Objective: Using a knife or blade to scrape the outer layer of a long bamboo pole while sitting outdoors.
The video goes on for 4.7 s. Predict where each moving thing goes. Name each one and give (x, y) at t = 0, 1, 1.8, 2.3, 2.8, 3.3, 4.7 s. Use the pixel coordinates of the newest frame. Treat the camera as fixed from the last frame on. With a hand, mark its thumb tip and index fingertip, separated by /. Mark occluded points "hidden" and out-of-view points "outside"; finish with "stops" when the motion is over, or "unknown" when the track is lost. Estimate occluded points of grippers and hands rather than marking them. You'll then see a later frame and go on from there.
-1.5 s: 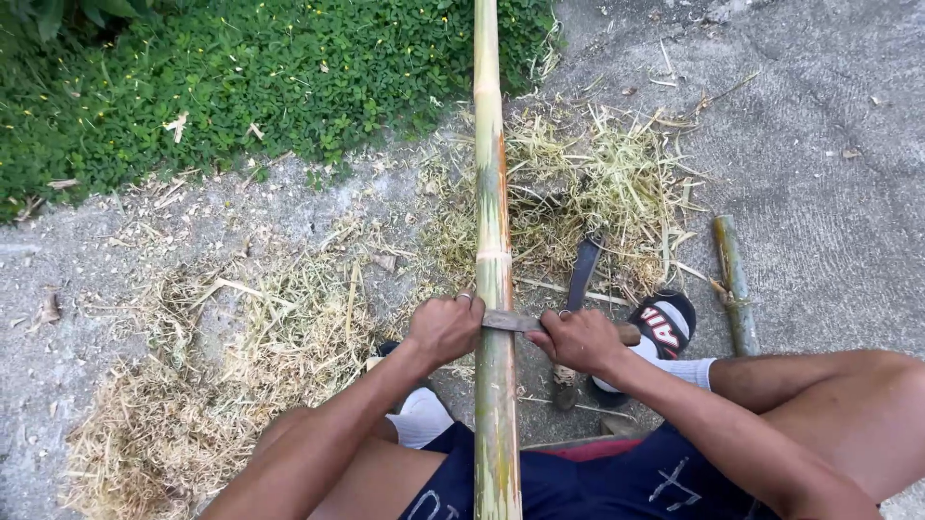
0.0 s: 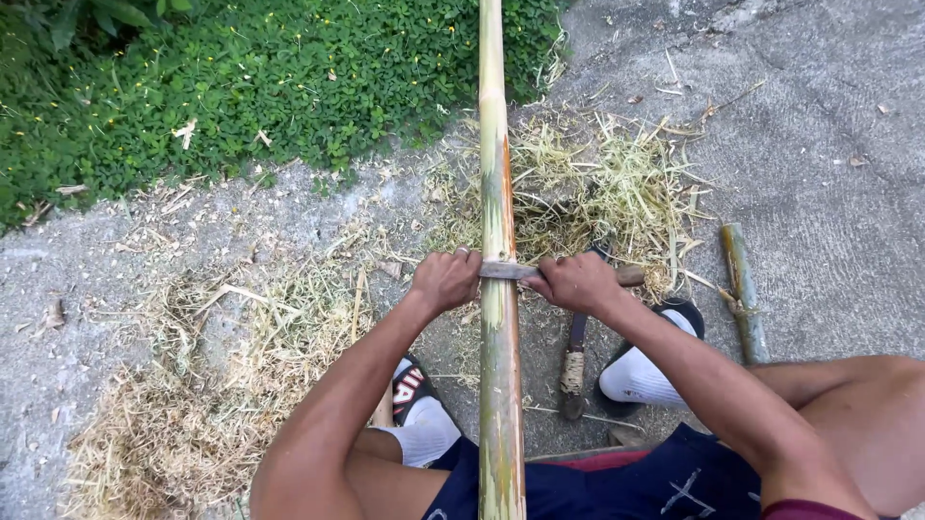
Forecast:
narrow knife with wooden handle: (532, 273) (531, 295) (531, 273) (530, 295) (532, 298) (531, 283) (517, 295)
left hand: (475, 268)/(464, 270) (474, 290)/(468, 285) (470, 259)/(461, 262) (465, 293)/(459, 298) (469, 307)/(466, 304) (469, 299)/(466, 300) (511, 426)/(489, 405)
right hand: (526, 291)/(552, 286) (526, 307)/(558, 304) (525, 282)/(554, 284) (524, 309)/(555, 304) (524, 311)/(558, 303) (518, 295)/(553, 287) (519, 305)/(546, 304)

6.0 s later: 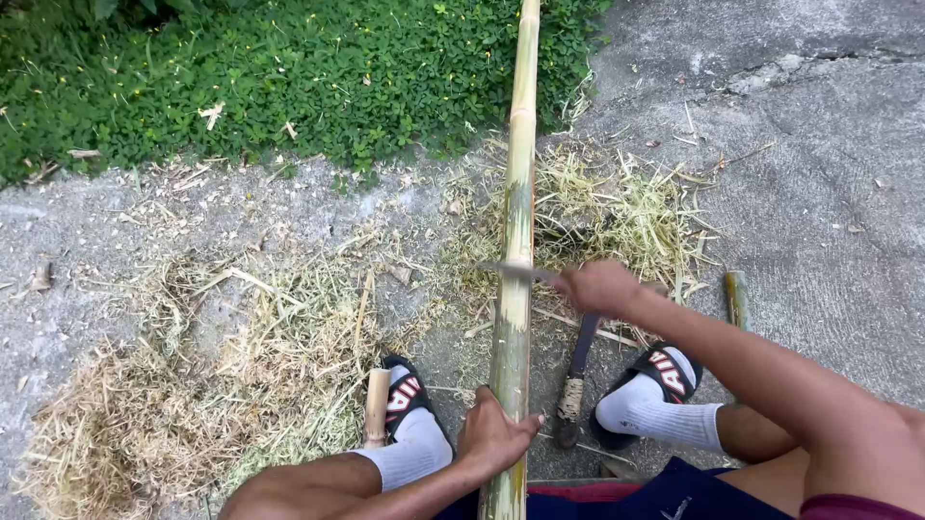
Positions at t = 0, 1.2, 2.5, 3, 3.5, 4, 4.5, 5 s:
long bamboo pole: (517, 260) (512, 262) (495, 263) (338, 335) (408, 281) (422, 267) (411, 250) (394, 266)
narrow knife with wooden handle: (552, 279) (530, 343) (559, 281) (529, 277) (473, 310) (475, 277) (443, 271) (467, 243)
left hand: (535, 421)/(486, 400) (525, 417)/(509, 398) (483, 419)/(485, 401) outside (290, 436)/(215, 417) (310, 428)/(250, 412) (298, 428)/(238, 413) (277, 428)/(210, 409)
right hand: (550, 284)/(575, 290) (541, 349)/(563, 345) (569, 313)/(576, 306) (553, 308)/(554, 314) (507, 344)/(517, 350) (489, 306)/(501, 319) (484, 271)/(496, 293) (489, 257)/(486, 258)

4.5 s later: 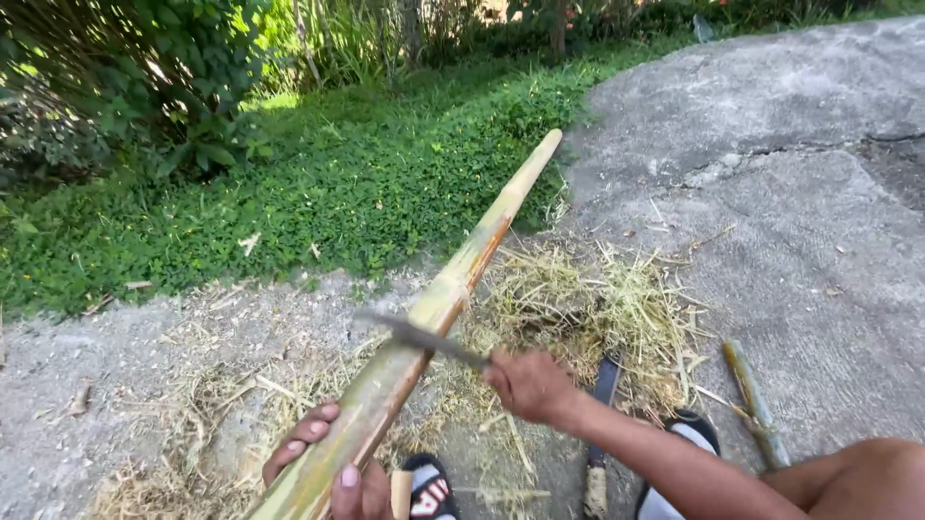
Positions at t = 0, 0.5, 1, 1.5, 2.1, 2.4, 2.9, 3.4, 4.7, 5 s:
long bamboo pole: (431, 318) (417, 332) (411, 325) (412, 337) (413, 325) (408, 328) (409, 318) (408, 327) (417, 332) (411, 326)
narrow knife with wooden handle: (457, 351) (475, 326) (486, 289) (467, 349) (475, 315) (460, 325) (478, 294) (461, 339) (488, 302) (517, 269)
left hand: (341, 470)/(292, 456) (323, 470)/(271, 452) (324, 478)/(274, 458) (320, 471)/(273, 451) (301, 472)/(257, 457) (298, 462)/(260, 447) (309, 472)/(265, 453) (314, 464)/(264, 446) (320, 469)/(277, 447) (321, 468)/(272, 449)
right hand: (492, 347)/(504, 369) (495, 335)/(493, 340) (505, 315)/(513, 346) (488, 352)/(502, 374) (493, 321)/(498, 341) (480, 341)/(490, 361) (494, 318)/(493, 333) (472, 364)/(490, 375) (504, 305)/(512, 327) (525, 294)/(527, 310)

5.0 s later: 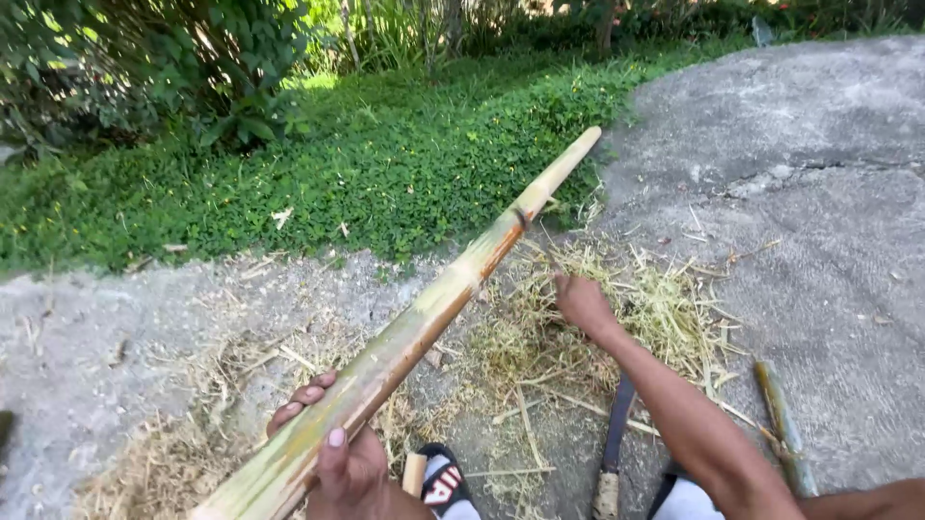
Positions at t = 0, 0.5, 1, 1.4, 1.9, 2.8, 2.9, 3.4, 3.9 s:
long bamboo pole: (438, 305) (438, 305) (443, 304) (424, 309) (421, 322) (433, 327) (437, 314) stops
narrow knife with wooden handle: (549, 256) (492, 302) (513, 281) (547, 260) (448, 342) (478, 325) (451, 344) (504, 299) (475, 341)
left hand: (340, 436)/(294, 412) (328, 440)/(291, 417) (330, 442)/(291, 418) (312, 431)/(273, 416) (305, 433)/(273, 423) (316, 440)/(286, 424) (321, 449)/(288, 430) (319, 443)/(289, 424) (322, 436)/(287, 420)
right hand: (555, 282)/(555, 299) (523, 312)/(528, 339) (527, 294)/(532, 318) (549, 298)/(559, 303) (491, 379)/(485, 347) (504, 341)/(515, 348) (492, 357)/(506, 360) (522, 322)/(533, 335) (502, 362)/(515, 367)

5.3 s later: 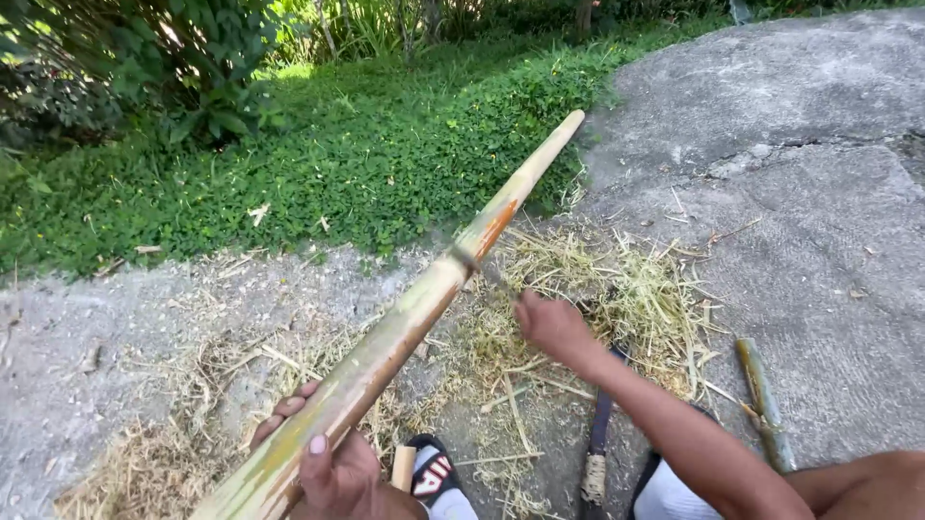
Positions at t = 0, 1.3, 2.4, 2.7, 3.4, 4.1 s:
narrow knife with wooden handle: (497, 283) (459, 334) (497, 285) (477, 309) (493, 293) (482, 302)
left hand: (314, 440)/(271, 423) (302, 437)/(274, 422) (301, 437)/(275, 420) (295, 439)/(276, 419) (306, 432)/(287, 413) (309, 427)/(278, 410)
right hand: (512, 320)/(521, 337) (483, 356)/(493, 357) (515, 312)/(524, 322) (495, 337)/(504, 346) (512, 312)/(524, 322) (511, 319)/(519, 328)

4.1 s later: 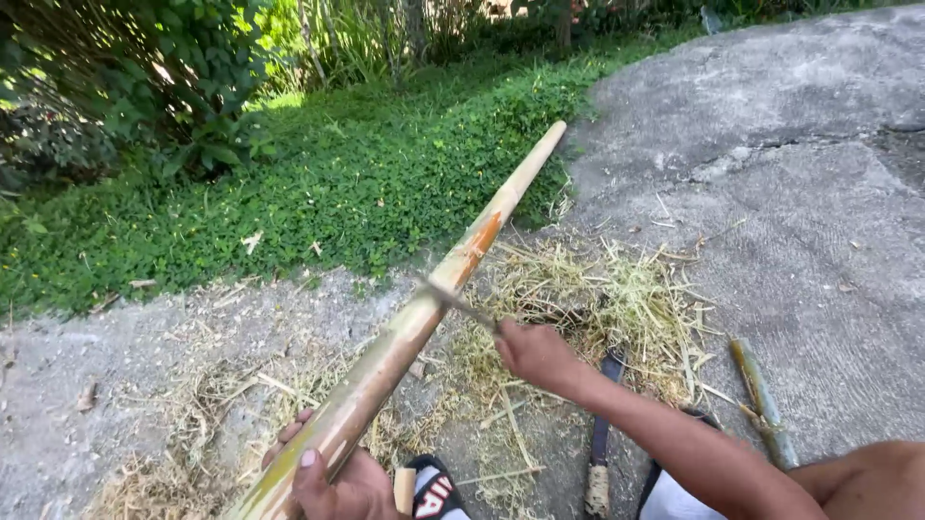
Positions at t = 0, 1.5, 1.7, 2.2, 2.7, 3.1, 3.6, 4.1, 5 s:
narrow knife with wooden handle: (477, 316) (453, 356) (474, 322) (470, 335) (476, 315) (444, 357) (498, 291) (457, 335) (498, 285)
left hand: (304, 454)/(273, 438) (300, 452)/(285, 436) (297, 451)/(295, 428) (285, 460)/(295, 432) (285, 455)/(302, 422) (280, 462)/(293, 426) (283, 462)/(297, 430) (279, 478)/(287, 437) (282, 475)/(296, 433)
right hand: (507, 333)/(515, 341) (487, 367)/(496, 368) (500, 349)/(512, 348) (489, 361)/(500, 368) (504, 340)/(513, 353) (483, 355)/(494, 363) (509, 324)/(517, 333) (484, 356)/(494, 360) (519, 313)/(521, 328)

